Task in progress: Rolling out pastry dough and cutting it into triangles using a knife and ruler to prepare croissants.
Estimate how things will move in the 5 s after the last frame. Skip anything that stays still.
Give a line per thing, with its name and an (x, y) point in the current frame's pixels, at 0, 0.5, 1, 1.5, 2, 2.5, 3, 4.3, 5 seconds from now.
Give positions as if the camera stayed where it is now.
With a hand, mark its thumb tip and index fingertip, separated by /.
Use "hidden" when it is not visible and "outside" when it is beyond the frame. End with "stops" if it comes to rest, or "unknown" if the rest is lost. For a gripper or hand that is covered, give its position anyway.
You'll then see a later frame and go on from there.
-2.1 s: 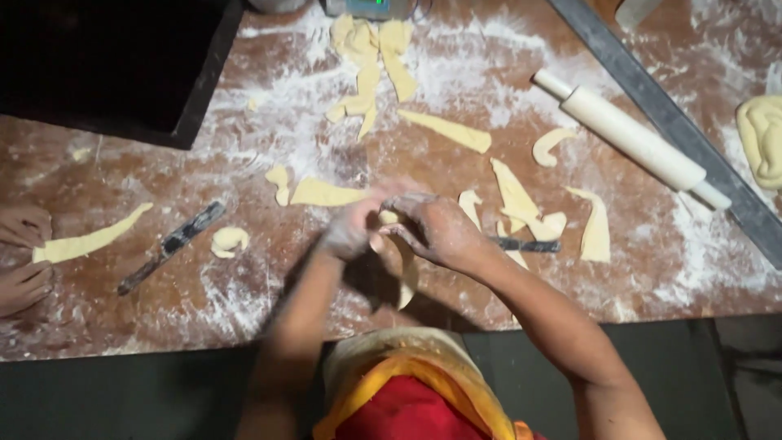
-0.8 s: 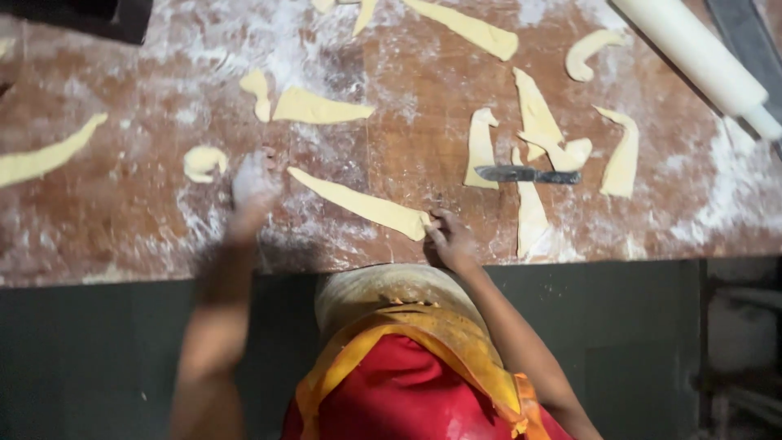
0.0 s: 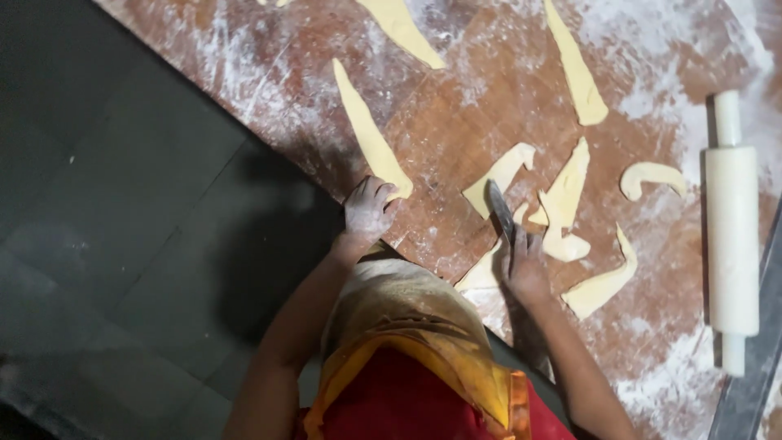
dough triangle (croissant piece): (373, 141) (378, 142) (377, 138) (395, 141) (396, 151) (396, 152) (390, 135) (392, 123) (394, 116)
small black-handled knife: (502, 215) (428, 219) (470, 212) (554, 199) stops
left hand: (400, 202)/(392, 190) (399, 204)/(395, 193) (406, 199)/(395, 187) (400, 211)/(405, 195) (405, 208)/(405, 194) (437, 236)/(417, 204) (432, 206)/(396, 171) (414, 198)/(404, 168) (413, 164)/(411, 141)
right hand: (505, 252)/(520, 224) (443, 245)/(446, 235) (505, 231)/(504, 203) (445, 185)/(434, 176) (446, 196)/(439, 190) (428, 230)/(427, 190) (416, 206)/(420, 165) (429, 192)/(423, 163) (397, 104)/(396, 66)

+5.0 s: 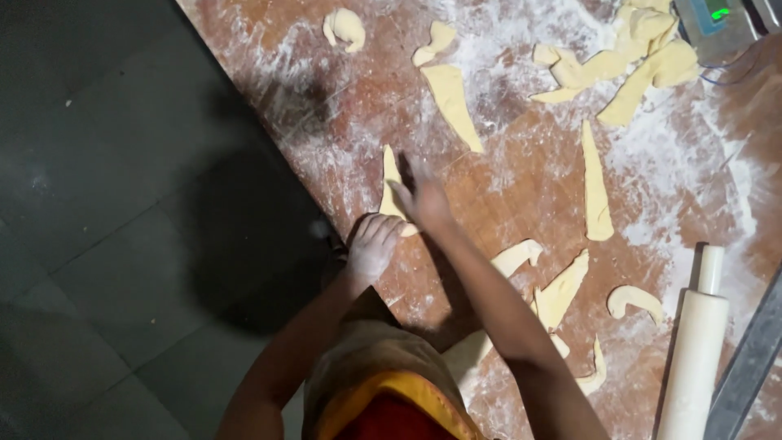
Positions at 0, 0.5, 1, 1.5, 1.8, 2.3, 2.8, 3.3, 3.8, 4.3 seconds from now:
dough triangle (croissant piece): (392, 198) (396, 232) (393, 235) (397, 239) (395, 245) (400, 246) (399, 241) (396, 231) (392, 223) (394, 240)
left hand: (397, 244)/(402, 224) (410, 279)/(409, 269) (406, 293)/(383, 257) (407, 283)/(383, 243) (401, 310)/(395, 279) (410, 323)/(391, 281) (407, 314)/(386, 269) (405, 283)/(379, 237) (394, 248)/(396, 229) (398, 274)/(392, 247)
right hand: (398, 188)/(407, 156) (389, 170)/(397, 152) (398, 289)/(413, 250) (406, 277)/(420, 236) (408, 307)/(411, 275) (404, 322)/(421, 281) (404, 303)/(416, 264) (397, 270)/(416, 227) (380, 194)/(380, 174) (395, 227)/(401, 191)

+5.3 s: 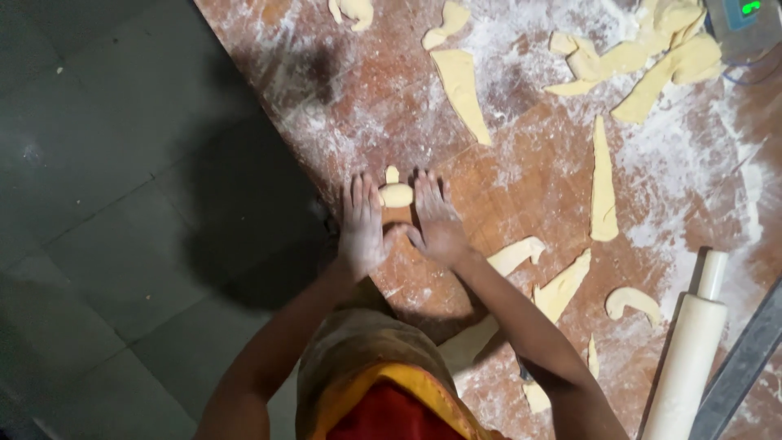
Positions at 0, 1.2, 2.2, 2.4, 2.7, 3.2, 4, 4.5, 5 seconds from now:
dough triangle (croissant piece): (395, 193) (401, 166) (389, 94) (396, 76) (364, 69) stops
short floury dough triangle: (516, 255) (516, 255) (516, 255) (516, 255) (516, 255) (516, 255) (545, 250) (541, 225) (541, 225)
dough triangle (croissant piece): (563, 285) (563, 285) (563, 285) (563, 285) (563, 285) (563, 285) (563, 285) (563, 352) (533, 361)
left hand: (406, 233)/(372, 187) (393, 180)/(377, 166) (349, 106)/(351, 62) (289, 65)/(288, 28) (329, 84)/(334, 67) (477, 255)/(492, 235) (575, 242)/(580, 228) (587, 389)/(639, 364) (525, 399)/(516, 398)
right hand: (400, 227)/(420, 181) (406, 186)/(418, 172) (396, 101)/(410, 92) (389, 86)/(407, 77) (377, 136)/(383, 138) (441, 355)/(448, 351) (553, 334)/(560, 337) (575, 369)/(584, 341) (570, 373)/(564, 360)

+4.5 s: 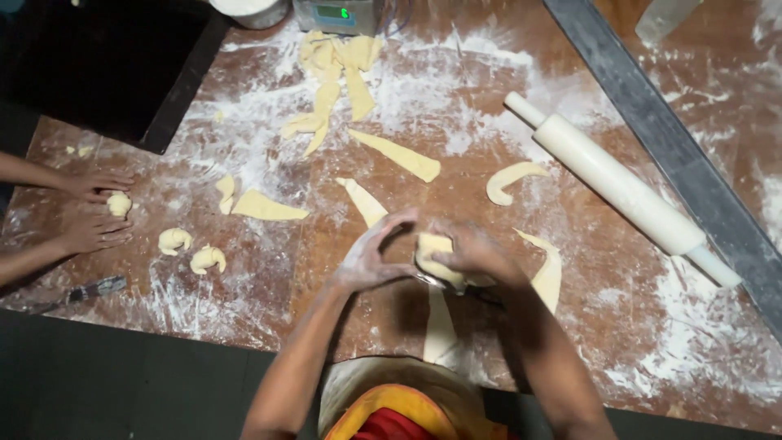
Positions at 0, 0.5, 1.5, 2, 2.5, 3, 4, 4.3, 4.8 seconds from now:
small black-handled knife: (446, 285) (446, 285) (446, 285) (446, 285) (446, 285) (490, 327) hidden hidden hidden
dough triangle (croissant piece): (435, 254) (375, 293) (311, 288) (312, 289) (319, 289) (319, 282) (308, 290) (320, 296) (321, 301)
narrow floury dough triangle: (440, 328) (440, 328) (440, 328) (443, 320) (538, 205) (517, 174) stops
left hand: (417, 264)/(411, 214) (333, 329)/(353, 332) (254, 276)/(250, 288) (352, 317)/(332, 310) (355, 319)/(338, 309) (351, 309)/(339, 300) (339, 309)/(320, 310) (336, 330)/(325, 328) (368, 325)/(335, 320)
right hand: (430, 258)/(429, 233) (391, 271)/(391, 267) (382, 301)/(385, 291) (434, 345)/(447, 330) (538, 205)/(540, 194) (502, 329)/(478, 315) (372, 297)/(361, 279) (351, 301)/(345, 297) (360, 325)/(339, 300)

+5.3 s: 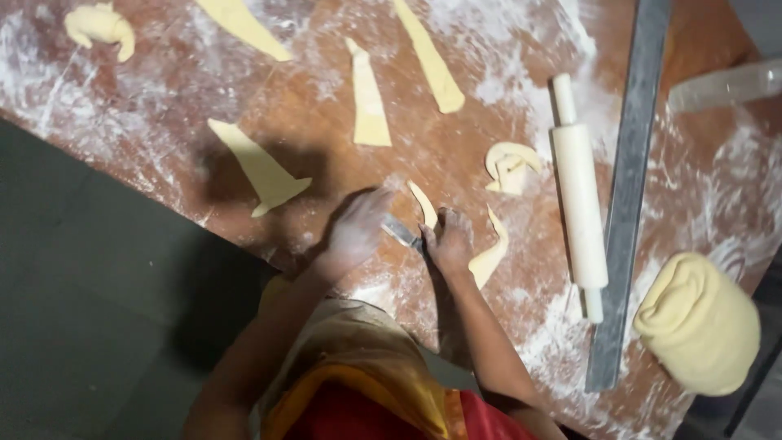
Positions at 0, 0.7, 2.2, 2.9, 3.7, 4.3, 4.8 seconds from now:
small black-handled knife: (407, 238) (429, 240) hidden (418, 204) (390, 250) (400, 225) (400, 225)
dough triangle (croissant piece): (262, 171) (262, 171) (262, 171) (262, 171) (275, 163) (232, 173) (319, 193)
small dough scrap with tail: (426, 210) (432, 220) hidden hidden (473, 233) (473, 233) (490, 225)
left hand: (379, 223)/(390, 199) (423, 210)/(426, 210) outside (398, 255)/(399, 250) (291, 190)/(297, 179) (294, 216)/(287, 192) (479, 227)/(491, 216)
right hand: (421, 225)/(435, 211) (439, 236)/(441, 229) (458, 187)/(488, 162) (404, 232)/(397, 217) (407, 221)/(415, 199) (305, 207)/(297, 185) (484, 233)/(495, 217)

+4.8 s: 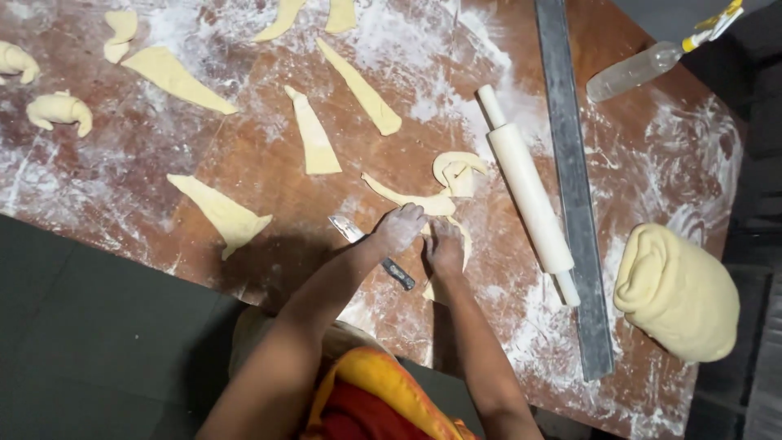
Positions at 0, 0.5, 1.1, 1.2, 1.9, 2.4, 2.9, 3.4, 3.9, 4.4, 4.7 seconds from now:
dough triangle (croissant piece): (226, 216) (226, 216) (207, 200) (201, 199) (211, 213) (182, 190) (167, 178) (188, 183) (214, 217) (215, 221) (219, 231)
small dough scrap with tail: (426, 229) (452, 229) (461, 230) stops
left hand: (418, 232)/(428, 221) (385, 260)/(380, 258) (263, 235)/(249, 216) (259, 238)/(245, 216) (251, 261)/(254, 240) (267, 236)/(214, 215) (248, 217)/(197, 195) (255, 215)/(248, 195) (268, 258)/(265, 247) (277, 278)/(243, 253) (280, 274)/(232, 251)
right hand: (424, 237)/(433, 221) (450, 242)/(444, 234) (292, 231)/(278, 210) (273, 231)/(258, 214) (282, 235)/(271, 218) (258, 237)/(247, 196) (258, 226)/(243, 183) (204, 182)/(189, 160) (210, 167)/(194, 155) (287, 283)/(276, 238) (282, 274)/(274, 227)

